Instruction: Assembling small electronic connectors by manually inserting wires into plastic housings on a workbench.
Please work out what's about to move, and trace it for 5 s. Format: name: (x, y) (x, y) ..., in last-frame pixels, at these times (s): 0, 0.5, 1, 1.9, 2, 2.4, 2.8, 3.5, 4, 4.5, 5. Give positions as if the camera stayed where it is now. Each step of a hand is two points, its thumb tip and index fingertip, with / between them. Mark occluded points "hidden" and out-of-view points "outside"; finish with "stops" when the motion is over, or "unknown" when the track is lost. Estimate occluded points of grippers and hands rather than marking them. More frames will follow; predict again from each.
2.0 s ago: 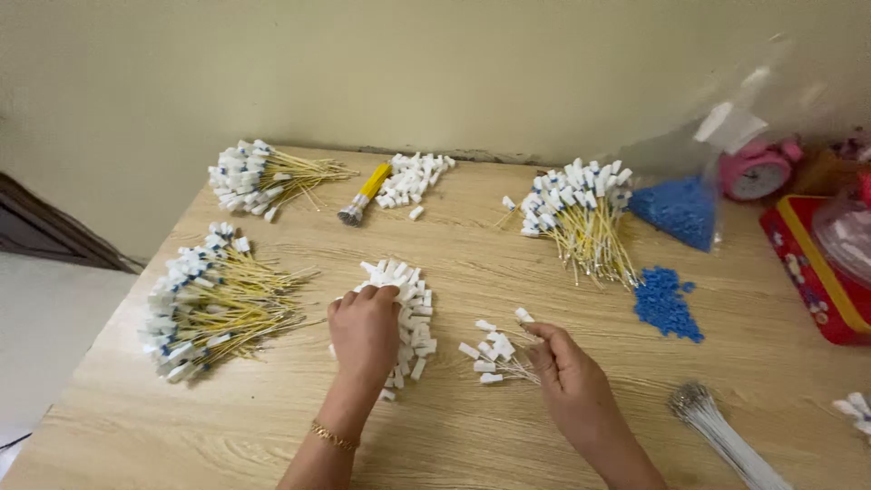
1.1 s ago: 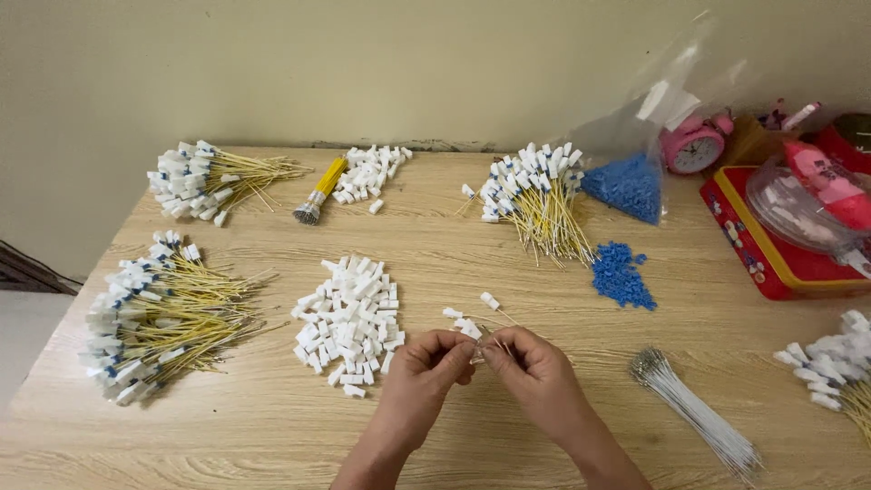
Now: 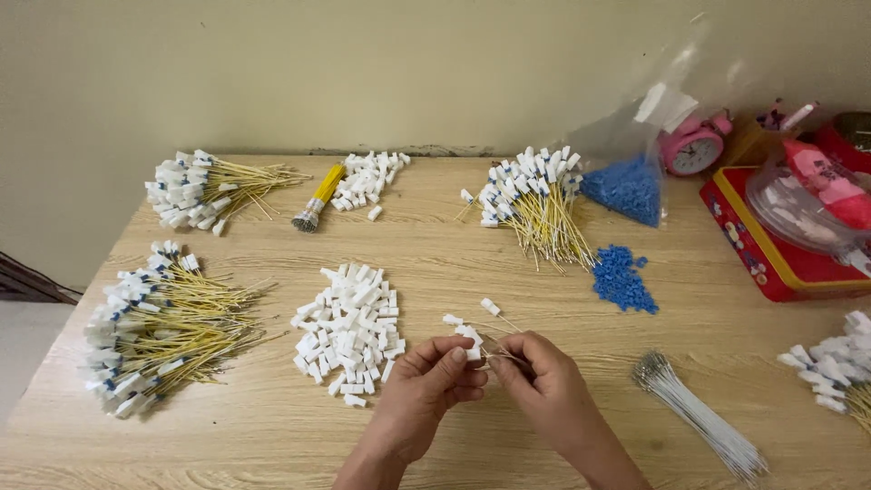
white plastic connector housing: hidden hidden hidden hidden hidden (391, 290) (449, 345) (461, 355) (470, 350) hidden hidden
few thin white wires: (506, 355) (502, 362) (502, 361) (504, 339) (503, 340) (503, 348) (498, 352) (494, 360) (500, 352) (481, 349) (489, 340)
left hand: (459, 353)/(471, 346) (459, 354)/(471, 352) (460, 352)/(469, 349) (378, 299)/(368, 285) (381, 300)/(369, 283) (392, 295)/(390, 283) (436, 340)/(454, 323) (447, 349)/(465, 347) (457, 341)/(470, 341) (435, 318)/(435, 315) (382, 295)/(383, 279)
right hand: (497, 362)/(500, 354) (494, 367)/(494, 362) (491, 368)/(492, 364) (506, 347)/(501, 343) (504, 351)/(504, 346) (498, 358)/(492, 350) (487, 359)/(482, 349) (487, 366)/(483, 350) (490, 357)/(491, 353) (481, 354)/(476, 346) (491, 345)/(495, 341)

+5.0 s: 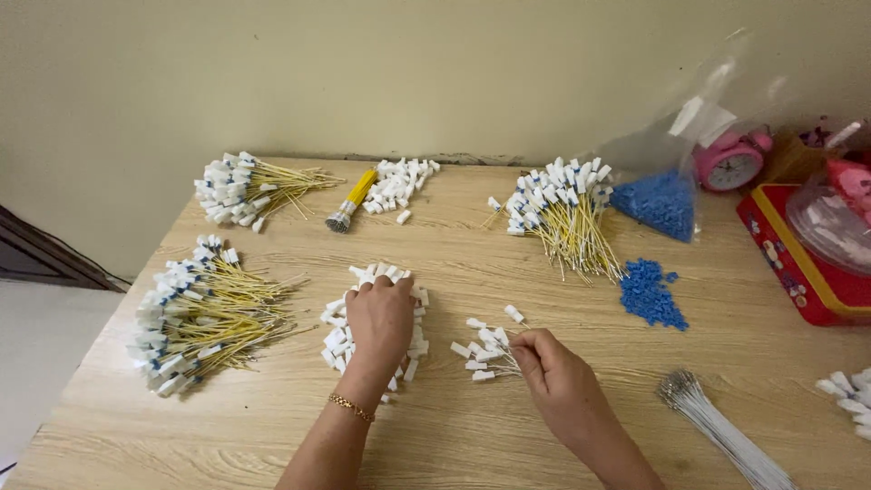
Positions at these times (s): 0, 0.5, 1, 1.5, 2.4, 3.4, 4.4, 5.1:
bundle of white wires: (721, 429) (721, 429) (721, 429) (721, 429) (721, 429) (758, 423) stops
white plastic connector housing: hidden (450, 311) (484, 345) (483, 348) (491, 347) hidden hidden hidden
white plastic connector housing: hidden hidden hidden hidden hidden hidden (491, 372) (503, 391)
few thin white wires: (512, 347) (511, 352) (520, 359) (520, 364) (529, 366) hidden hidden hidden
left hand: (408, 299)/(409, 282) (448, 318)/(451, 305) (476, 343)/(480, 330) (479, 344)/(482, 338) (500, 345)/(494, 340) (422, 298)/(413, 293) (494, 377)/(483, 363) (506, 396)/(511, 385)
right hand: (514, 352)/(518, 348) (513, 357)/(508, 349) (517, 365)/(517, 358) (514, 371)/(518, 363) (520, 367)/(524, 362) (728, 379)/(741, 366) outside outside

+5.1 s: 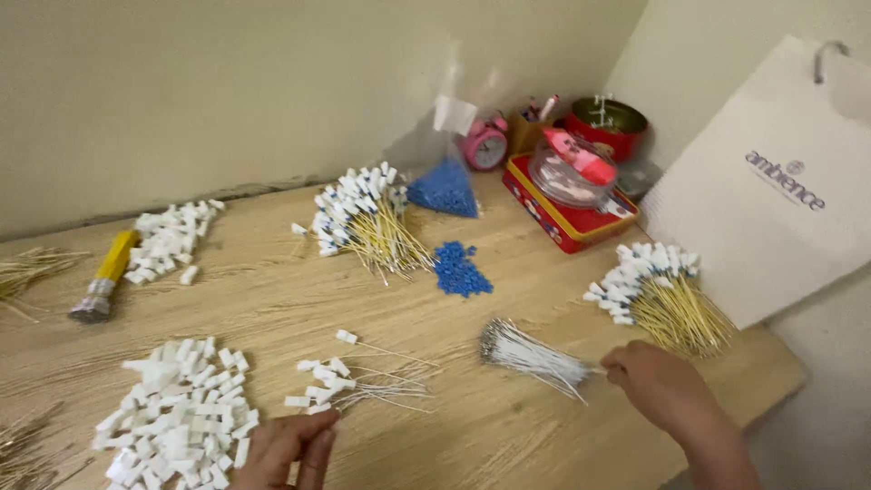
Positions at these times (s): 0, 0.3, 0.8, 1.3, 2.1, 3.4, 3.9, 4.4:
bundle of white wires: (533, 357) (533, 357) (533, 357) (533, 357) (533, 357) (518, 358) (512, 357) (510, 354)
white plastic connector housing: (322, 425) (329, 431) (344, 424) (316, 423) (317, 423) hidden hidden hidden
single white wire: (588, 369) (602, 384) (430, 373) (352, 407) (356, 413) hidden hidden hidden
left hand: (325, 429)/(326, 416) (330, 440)/(322, 419) (341, 438)/(343, 418) (312, 435)/(319, 412) (313, 431)/(320, 411) (330, 389)/(322, 370) (380, 411)/(372, 385) (395, 424)/(389, 399)
right hand: (610, 373)/(609, 363) (630, 391)/(636, 388) (443, 383)/(442, 373) (353, 413)/(356, 411) (350, 423)/(354, 412) (521, 370)/(532, 358) (515, 396)/(527, 352) (516, 386)/(520, 380)

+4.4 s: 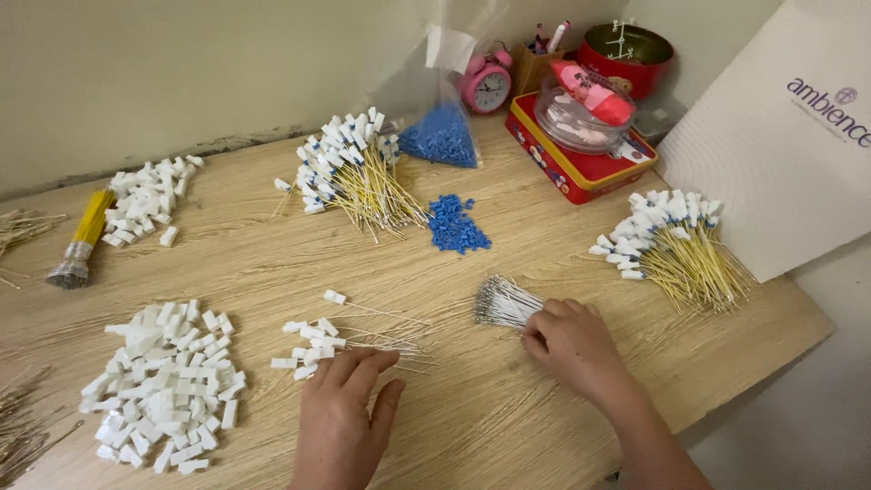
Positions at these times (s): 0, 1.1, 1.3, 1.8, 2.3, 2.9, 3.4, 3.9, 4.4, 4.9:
bundle of white wires: (521, 309) (508, 333) (508, 333) (508, 333) (508, 333) (508, 333) (508, 333) (513, 297) (537, 315) (537, 315)
white plastic connector housing: hidden hidden hidden (284, 341) (312, 365) (326, 357) (321, 336) (355, 352) stops
single white wire: hidden (424, 341) (402, 348) (366, 346) (339, 363) (347, 363) (352, 329) (401, 355) (401, 355) hidden
small bunch of white wires: hidden hidden hidden hidden hidden hidden hidden hidden (531, 258) (560, 238)
left hand: (398, 385)/(391, 360) (211, 325)/(193, 302) (229, 326)/(212, 317) (270, 336)/(248, 318) (281, 369)/(294, 354) (303, 370)/(310, 362) (256, 323)/(227, 311) (223, 319)/(200, 319) (266, 287)/(252, 282) (467, 326)/(467, 313)
right hand: (528, 341)/(533, 335) (416, 358)/(414, 346) (394, 366)/(393, 358) (354, 363)/(355, 357) (324, 378)/(329, 366) (327, 385)/(329, 370) (331, 345)/(331, 330) (505, 276)/(509, 263) (541, 266)/(547, 268) (554, 248)/(557, 254)

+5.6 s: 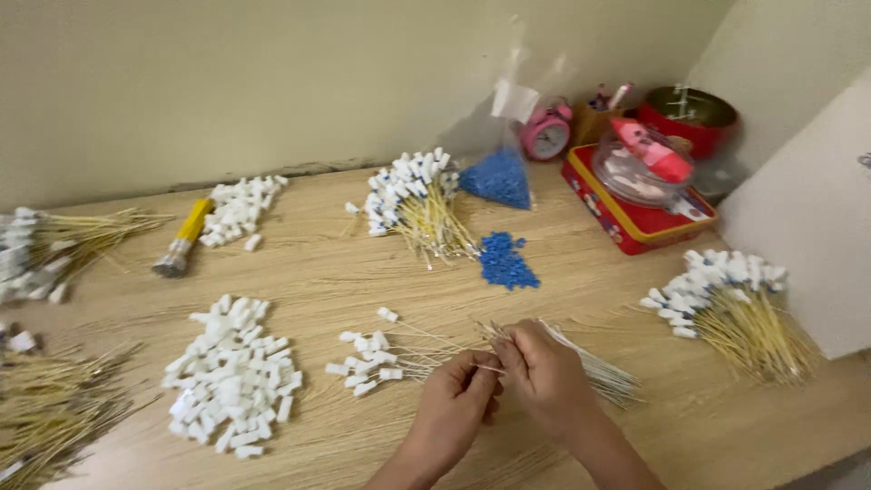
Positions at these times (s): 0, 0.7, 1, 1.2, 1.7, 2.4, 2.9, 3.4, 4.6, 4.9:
small pile of white-wired connectors: (384, 359) (384, 359) (384, 359) (384, 359) (384, 359) (384, 359) (380, 353) (358, 324) (340, 315) (340, 315)
white plastic connector housing: hidden (375, 381) (358, 383) (356, 381) (361, 382) (369, 382) hidden hidden hidden hidden
small bunch of white wires: (497, 336) (402, 365) (391, 372) (395, 370) (389, 379) (390, 376) (392, 321) (365, 295) (387, 317) (384, 332)
left hand: (493, 366)/(502, 375) (355, 371)/(377, 376) (336, 373)/(356, 381) (335, 373)/(355, 380) (344, 374)/(361, 381) (356, 371)/(371, 383) (373, 376)/(356, 363) (351, 358)/(350, 345) (272, 378)/(258, 376) (263, 384)/(257, 376)
right hand: (501, 344)/(506, 339) (400, 381)/(400, 382) (381, 386)/(379, 384) (382, 384)/(382, 382) (379, 393)/(378, 379) (387, 389)/(387, 379) (389, 330)/(401, 318) (365, 305)/(371, 296) (388, 329)/(387, 328) (379, 348)/(381, 349)

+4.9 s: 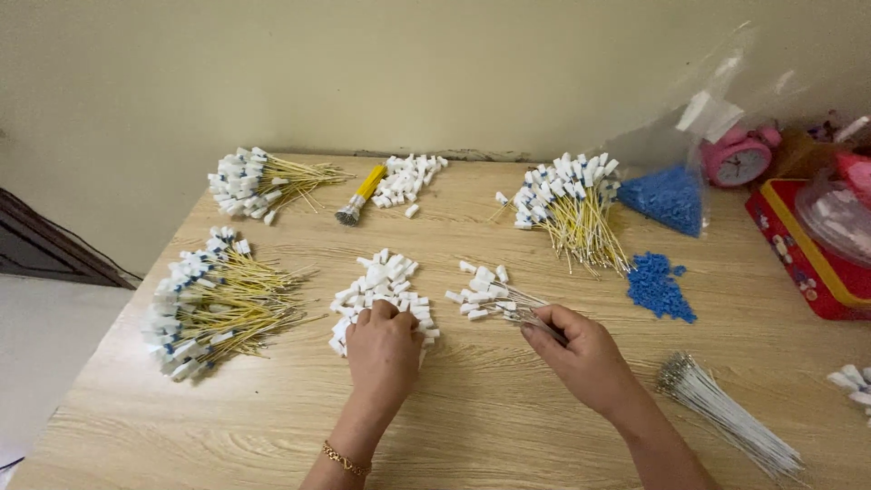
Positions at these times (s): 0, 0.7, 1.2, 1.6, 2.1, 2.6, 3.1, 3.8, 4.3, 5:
small bunch of white wires: (533, 321) (520, 336) (520, 338) (513, 337) (525, 301) (527, 324) (527, 326) (521, 331) (529, 340) (526, 344)
left hand: (416, 335)/(412, 327) (456, 328)/(479, 331) (460, 326)/(481, 332) (472, 325)/(486, 333) (427, 315)/(428, 299) (429, 330)/(427, 313) (421, 337)/(433, 320) (430, 336)/(420, 334) (441, 342)/(443, 326) (477, 358)/(478, 340)
right hand: (527, 334)/(526, 336) (508, 346)/(511, 344) (506, 350)/(514, 352) (506, 347)/(509, 336) (525, 307)/(523, 302) (514, 335)/(510, 335) (513, 339)/(508, 339) (505, 341)/(499, 343) (507, 350)/(506, 350) (509, 353)/(507, 355)

